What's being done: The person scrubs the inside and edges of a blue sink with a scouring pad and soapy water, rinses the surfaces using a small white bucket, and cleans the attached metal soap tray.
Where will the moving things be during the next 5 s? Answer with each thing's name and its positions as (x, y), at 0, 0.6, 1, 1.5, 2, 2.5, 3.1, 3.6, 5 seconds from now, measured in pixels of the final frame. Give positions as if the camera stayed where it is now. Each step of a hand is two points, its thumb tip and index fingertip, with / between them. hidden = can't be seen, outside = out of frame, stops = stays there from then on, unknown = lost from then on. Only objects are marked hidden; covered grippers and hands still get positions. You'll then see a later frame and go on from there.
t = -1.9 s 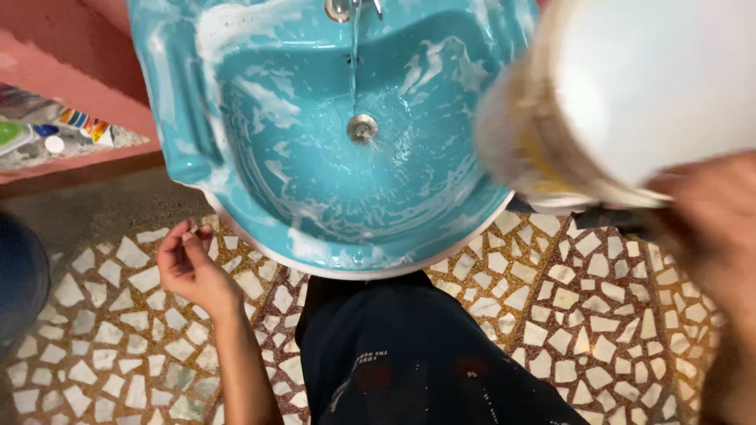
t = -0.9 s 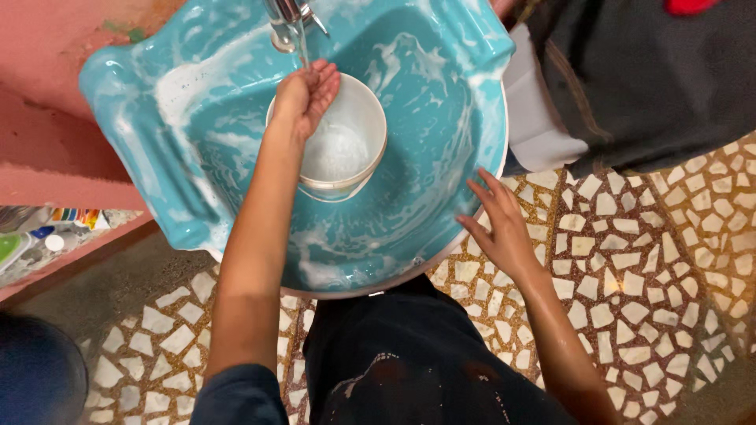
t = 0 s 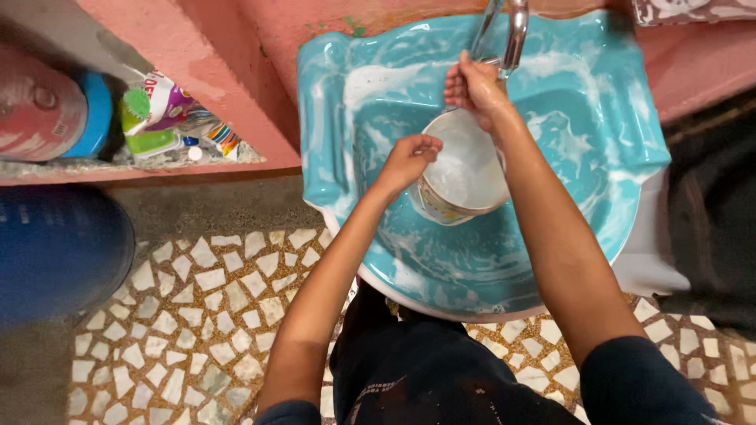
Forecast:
white bottle cap: (195, 153) (195, 153) (195, 153) (200, 195) (251, 221) (387, 319) outside outside outside
left hand: (435, 151)/(440, 144) (559, 82)/(569, 87) (263, 219)/(271, 210) (215, 197)/(188, 184) (258, 221)/(240, 220) (378, 319)/(363, 309) (643, 353)/(636, 322) outside outside
right hand: (461, 56)/(451, 78) (567, 194)/(565, 169) (516, 221)/(512, 205) (566, 246)/(569, 240) (577, 327)/(586, 322) (700, 362)/(715, 350) outside outside outside

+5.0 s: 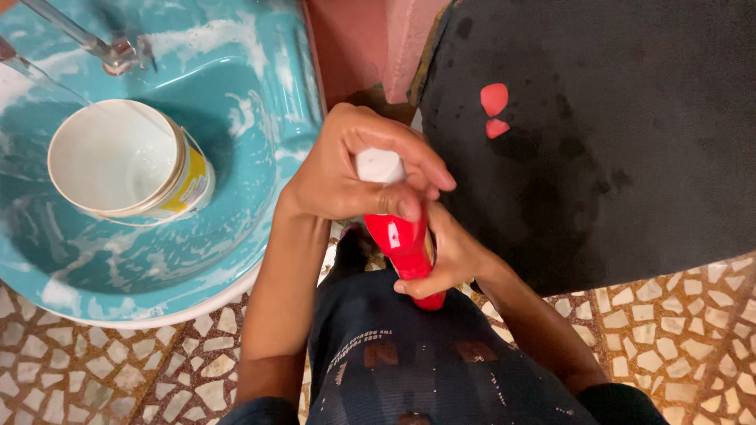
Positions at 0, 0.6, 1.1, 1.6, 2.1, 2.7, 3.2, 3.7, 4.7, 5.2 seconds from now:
small white bucket with yellow label: (128, 162) (128, 162) (128, 162) (128, 162) (128, 162) (135, 189) (165, 144) (281, 20) (310, 61) (358, 160)
red cleaner bottle: (408, 246) (612, 143) (540, 128) stops
white bottle cap: (379, 166) (688, 130) hidden hidden hidden hidden hidden hidden hidden hidden
left hand: (424, 210)/(434, 175) (374, 215)/(365, 183) (223, 284)/(215, 268) (86, 272)/(87, 261) (45, 272)/(47, 260) (19, 250)/(23, 238) (191, 47)/(204, 73) outside outside outside
right hand: (402, 282)/(391, 198) (568, 158)/(663, 129) (520, 190)/(590, 203) (78, 131)/(79, 137) (36, 81)/(51, 93) (128, 224)/(117, 204) (32, 130)/(39, 91) (232, 4)/outside (269, 81)/(288, 43) (334, 198)/(353, 170)

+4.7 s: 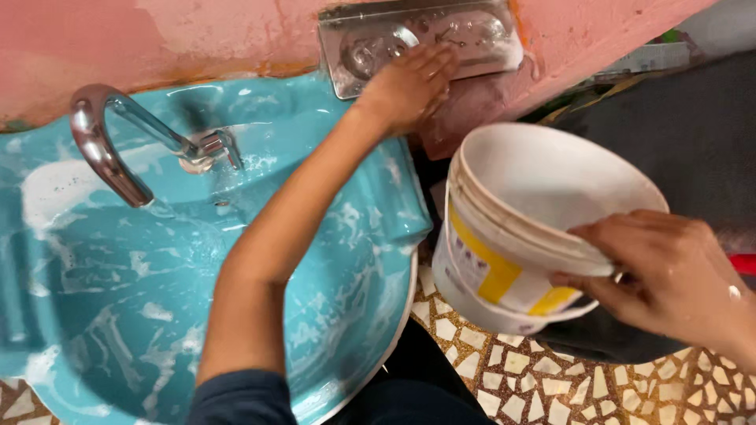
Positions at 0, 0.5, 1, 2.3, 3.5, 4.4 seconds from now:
small white bucket with yellow label: (543, 227) (570, 313) (608, 314) (554, 261) (556, 328) (268, 220)
left hand: (444, 93)/(450, 57) (509, 65)/(505, 27) unknown
right hand: (563, 282)/(586, 246) (603, 386)/(609, 352) (638, 372)/(641, 342) (562, 291)/(553, 234) (569, 396)/(577, 350) (249, 251)/(201, 209)

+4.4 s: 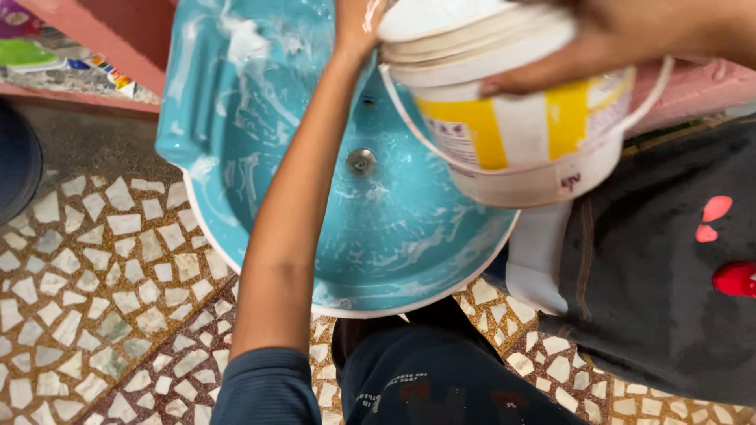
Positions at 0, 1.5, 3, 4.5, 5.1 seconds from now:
small white bucket with yellow label: (510, 100) (367, 267) (423, 153) (396, 162) (447, 226)
left hand: outside (256, 136)/(206, 112) (304, 73)/(282, 24) (307, 135)/(309, 111) (422, 51)/(412, 64)
right hand: (520, 106)/(506, 48) (316, 278)/(316, 231) (426, 221)/(435, 208) (403, 216)/(410, 198) (450, 192)/(453, 155)

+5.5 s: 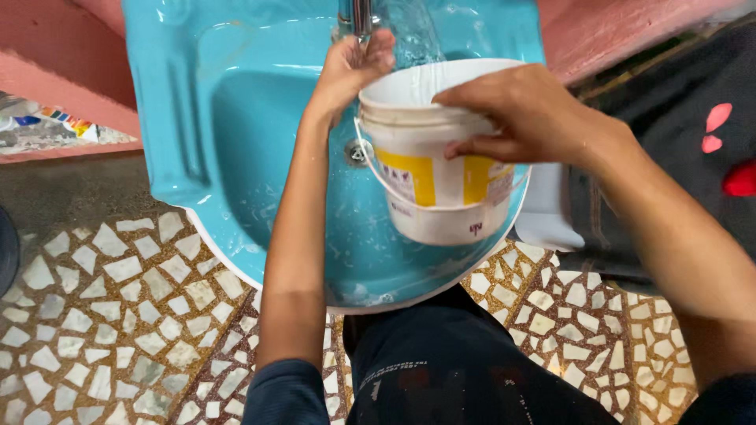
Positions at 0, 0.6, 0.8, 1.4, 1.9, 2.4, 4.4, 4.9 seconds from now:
small white bucket with yellow label: (439, 153) (470, 124) (485, 92) (493, 178) (658, 269) (581, 203) (372, 96) (358, 102)
left hand: (385, 53)/(383, 31) (419, 94)/(433, 98) (426, 59)/(445, 64) (342, 50)/(352, 42) (303, 58)/(258, 27) (346, 160)/(345, 154) (313, 5)/(314, 21) (210, 81)/(234, 91)
right hand: (452, 154)/(439, 100) (500, 78)/(495, 48) (532, 26)/(536, 19) (519, 235)/(552, 207) (713, 334)/(696, 334) (612, 294)/(642, 280) (400, 144)/(387, 132) (402, 139)/(394, 124)

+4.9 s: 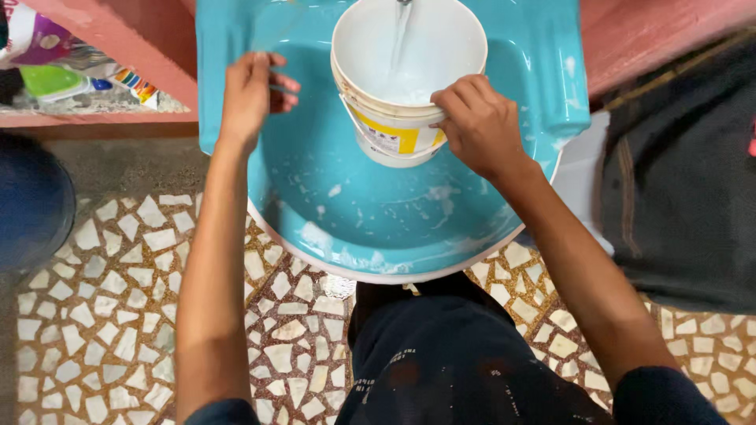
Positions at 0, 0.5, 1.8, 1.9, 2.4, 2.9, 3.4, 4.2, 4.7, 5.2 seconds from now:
small white bucket with yellow label: (405, 77) (621, 255) (719, 247) (723, 221) (535, 239) (537, 203) (428, 341) (381, 137) (358, 133) (358, 133)
left hand: (256, 52)/(278, 64) (480, 153)/(481, 149) (542, 223)/(504, 195) (547, 208)/(498, 189) (425, 267)/(396, 255) (294, 232)/(263, 231) (338, 236)/(270, 248) (260, 192)/(223, 202) (263, 204)/(237, 209) (259, 199)/(231, 201)
right hand: (446, 118)/(440, 101) (669, 261)/(627, 196) outside/(673, 286) outside/(663, 284) (553, 306)/(488, 308) (595, 240)/(537, 215) (378, 318)/(341, 297) (417, 120)/(424, 104) (436, 185)/(436, 139) outside

